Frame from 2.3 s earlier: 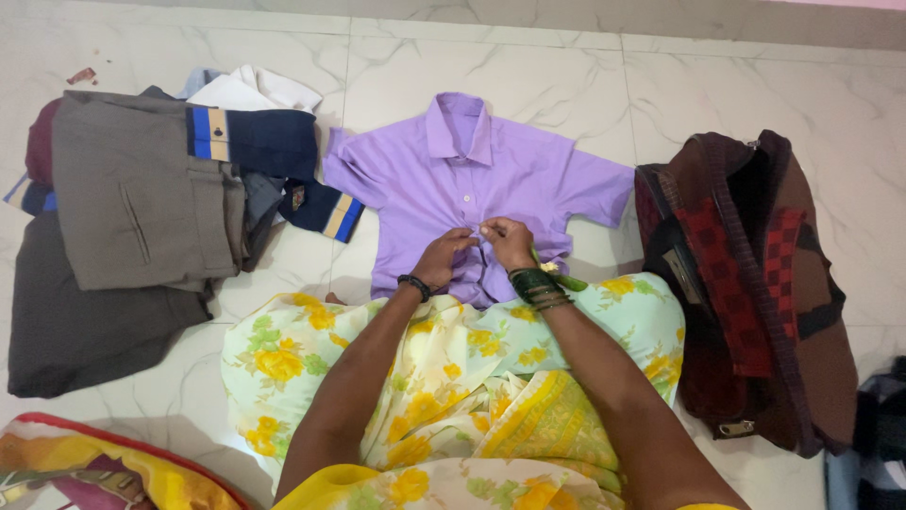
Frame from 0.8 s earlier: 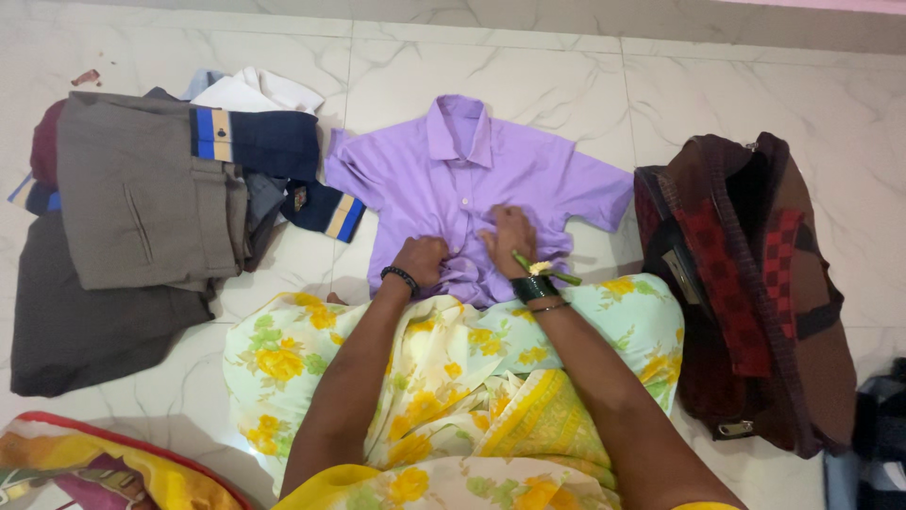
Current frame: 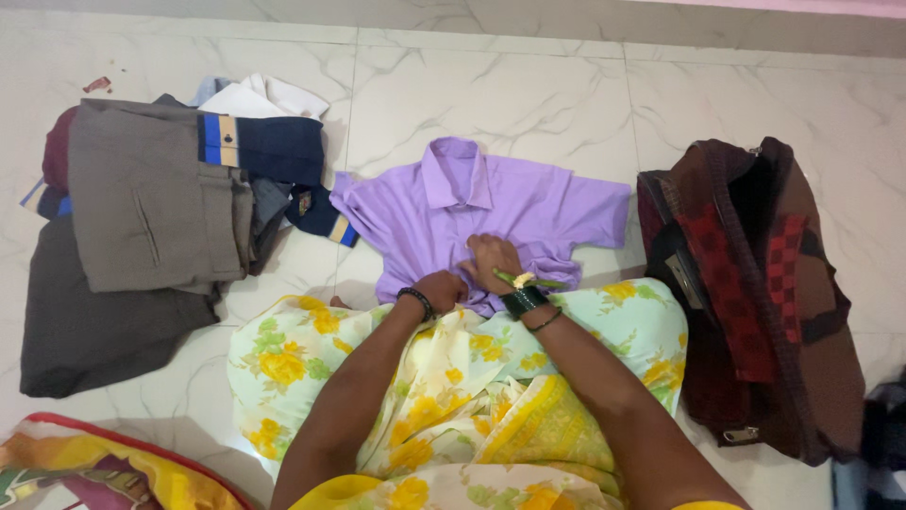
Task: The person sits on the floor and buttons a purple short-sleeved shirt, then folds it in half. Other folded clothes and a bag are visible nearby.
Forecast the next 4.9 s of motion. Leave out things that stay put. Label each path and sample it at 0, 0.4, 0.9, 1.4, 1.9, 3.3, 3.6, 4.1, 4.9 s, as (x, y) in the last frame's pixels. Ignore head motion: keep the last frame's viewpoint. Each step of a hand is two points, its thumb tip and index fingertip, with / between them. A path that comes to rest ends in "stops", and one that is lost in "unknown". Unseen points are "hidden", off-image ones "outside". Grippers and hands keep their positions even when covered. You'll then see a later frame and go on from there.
left hand: (456, 304)/(463, 299) (439, 275)/(453, 272) (439, 275)/(446, 274) (429, 270)/(438, 271) (445, 271)/(462, 253) (445, 265)/(463, 248) (449, 269)/(467, 251) (447, 273)/(469, 250) (384, 233)/(404, 210)
right hand: (467, 256)/(474, 245) (465, 258)/(471, 246) (471, 261)/(473, 246) (473, 246)/(472, 237) (473, 239)/(467, 233) (470, 237)/(474, 235) (466, 238)/(467, 235) (471, 239)/(473, 235) (498, 214)/(506, 206)

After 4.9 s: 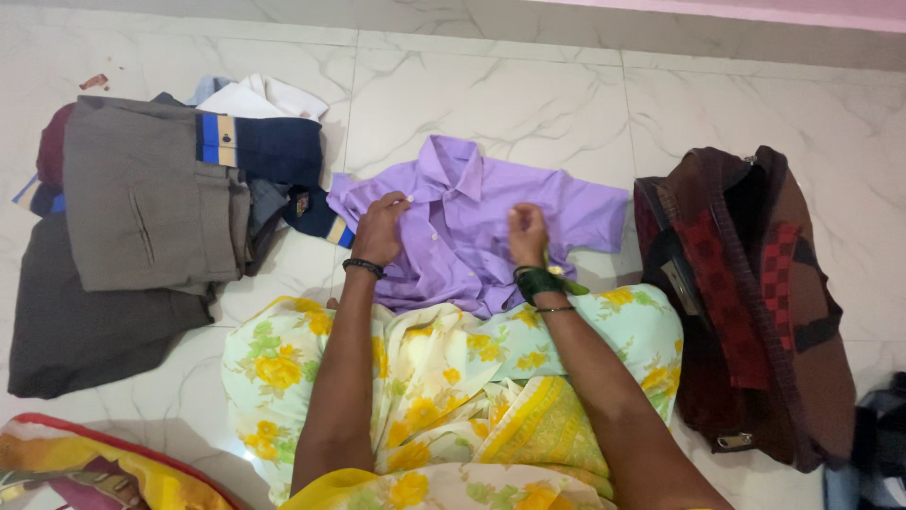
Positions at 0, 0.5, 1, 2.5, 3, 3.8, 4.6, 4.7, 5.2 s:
purple short-sleeved shirt: (464, 227) (466, 228) (472, 230) (464, 171) (465, 178) (463, 170) (465, 164) stops
left hand: (389, 231)/(410, 208) (402, 238)/(425, 206) (408, 252)/(434, 229) (400, 194)/(406, 162) (396, 220)/(417, 192) (427, 254)/(447, 236) (409, 211)/(436, 179) (409, 203)/(436, 171) (410, 201)/(434, 176)
right hand: (503, 215)/(511, 208) (498, 238)/(507, 224) (626, 225)/(637, 214) (511, 202)/(523, 168) (480, 226)/(495, 189) (512, 264)/(518, 224) (494, 216)/(505, 168) (492, 208)/(504, 160) (508, 182)/(521, 156)

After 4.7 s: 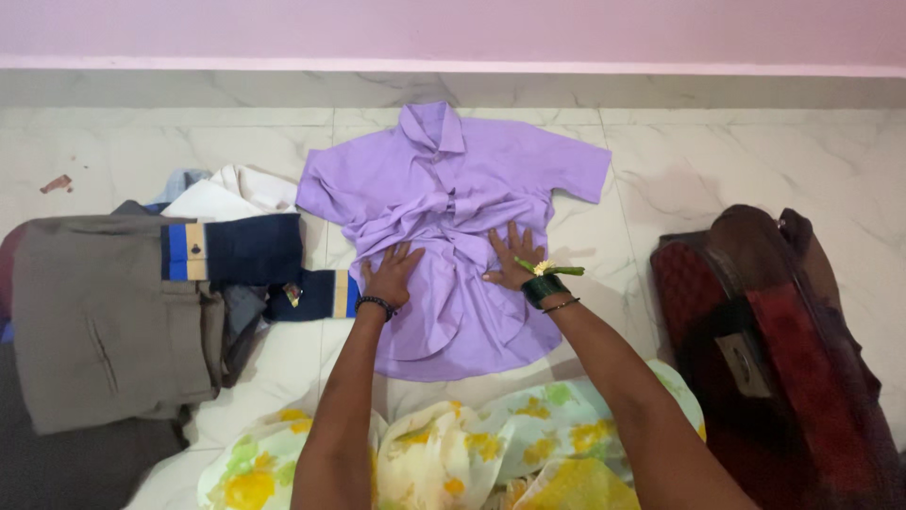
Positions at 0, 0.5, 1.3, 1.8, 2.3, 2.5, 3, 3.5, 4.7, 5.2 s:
purple short-sleeved shirt: (452, 235) (450, 237) (447, 248) (457, 245) (458, 237) (452, 236) (451, 237) (446, 242) (445, 243) (445, 258)
left hand: (395, 288)/(421, 251) (396, 284)/(420, 254) (417, 371)/(423, 365) (439, 385)/(444, 355) (432, 370)/(437, 334) (429, 365)/(433, 333) (428, 338)/(435, 324) (435, 360)/(445, 351) (428, 376)/(445, 353) (428, 384)/(433, 383)
right hand: (484, 281)/(492, 230) (499, 255)/(510, 226) (545, 324)/(540, 323) (518, 345)/(510, 318) (467, 382)/(459, 367) (431, 403)/(423, 390) (408, 436)/(403, 424) (412, 458)/(428, 451) (505, 340)/(519, 304) (529, 330)/(529, 327)

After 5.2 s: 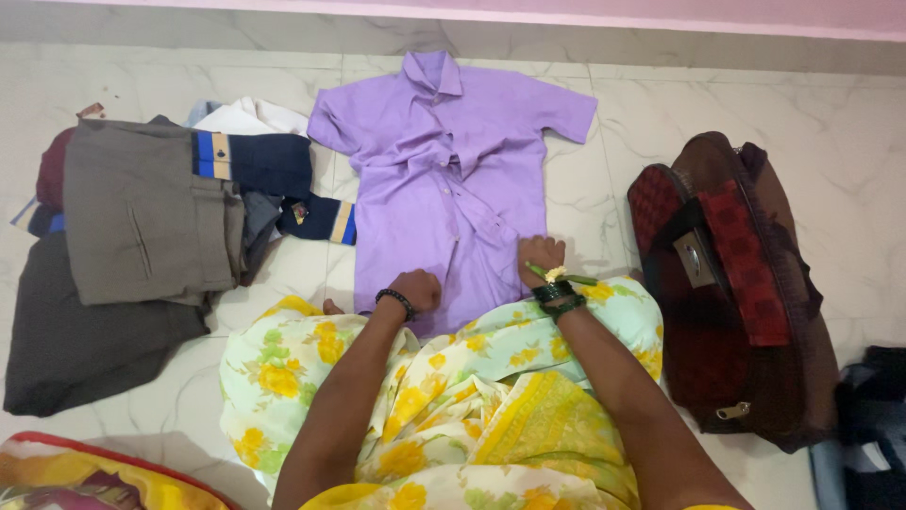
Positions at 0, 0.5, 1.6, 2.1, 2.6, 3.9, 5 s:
left hand: (431, 298)/(436, 299) (432, 287)/(448, 277) (441, 267)/(459, 259) (438, 266)/(456, 260) (439, 263)/(456, 259) (438, 254)/(459, 248) (442, 258)/(461, 251)
right hand: (524, 255)/(524, 254) (484, 276)/(484, 272) (461, 263)/(461, 260) (459, 269)/(464, 263) (504, 229)/(505, 224) (468, 250)/(466, 248) (461, 257)/(467, 251)

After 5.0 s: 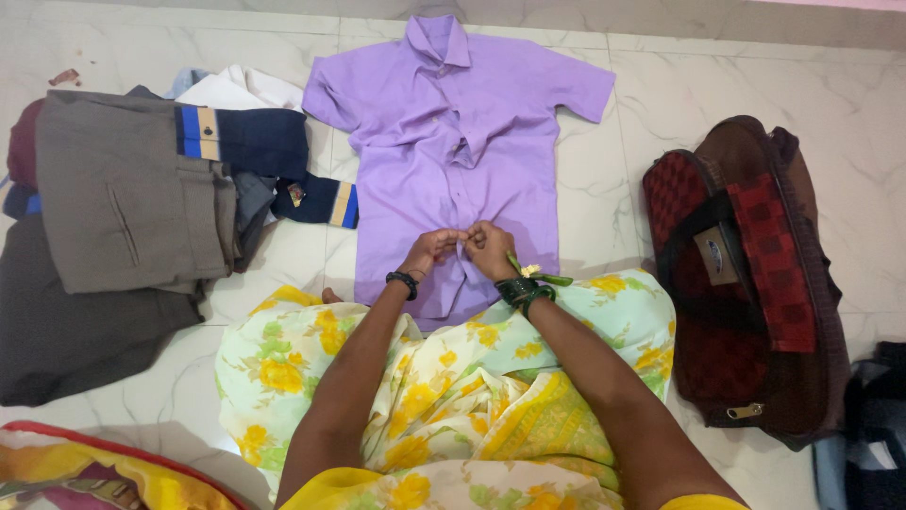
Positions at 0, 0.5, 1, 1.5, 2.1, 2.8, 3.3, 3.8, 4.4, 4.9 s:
left hand: (445, 243)/(464, 235) (446, 237)/(462, 236) (446, 235)/(464, 230) (445, 239)/(463, 234) (449, 235)/(465, 234) (445, 236)/(465, 233) (444, 258)/(464, 241) (401, 259)/(406, 255) (431, 271)/(450, 260) (434, 272)/(449, 264)
right hand: (465, 242)/(471, 237) (467, 240)/(469, 237) (472, 233)/(474, 230) (463, 241)/(471, 235) (472, 232)/(475, 229) (470, 236)/(471, 232) (477, 230)/(476, 235) (528, 244)/(527, 230) (479, 237)/(474, 227) (464, 246)/(460, 234)

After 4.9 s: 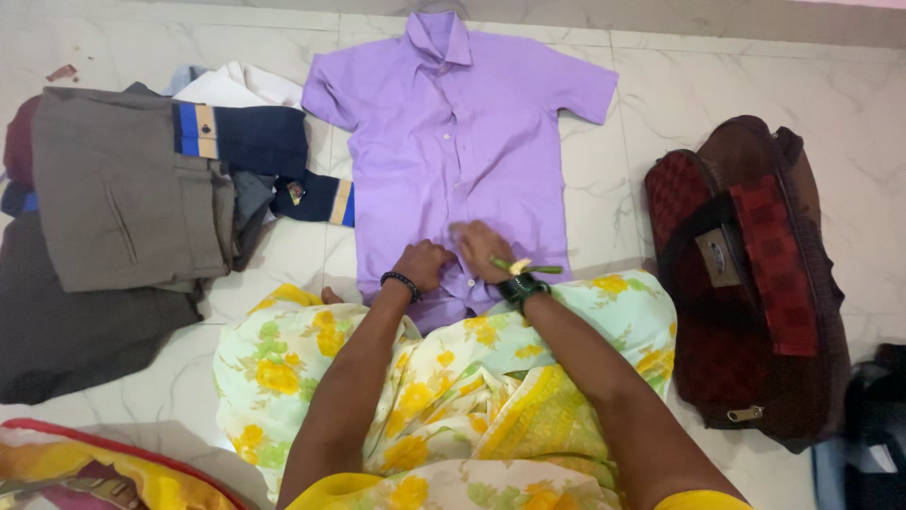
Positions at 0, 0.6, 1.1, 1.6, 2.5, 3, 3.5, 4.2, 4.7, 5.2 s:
left hand: (436, 271)/(452, 263) (441, 267)/(462, 250) (445, 258)/(467, 246) (449, 251)/(469, 246) (448, 229)/(463, 236) (447, 237)/(464, 235) stops
right hand: (467, 245)/(463, 233) (477, 237)/(482, 230) (470, 241)/(478, 236) (474, 240)/(479, 236) (476, 231)/(482, 226) (468, 238)/(475, 232) stops

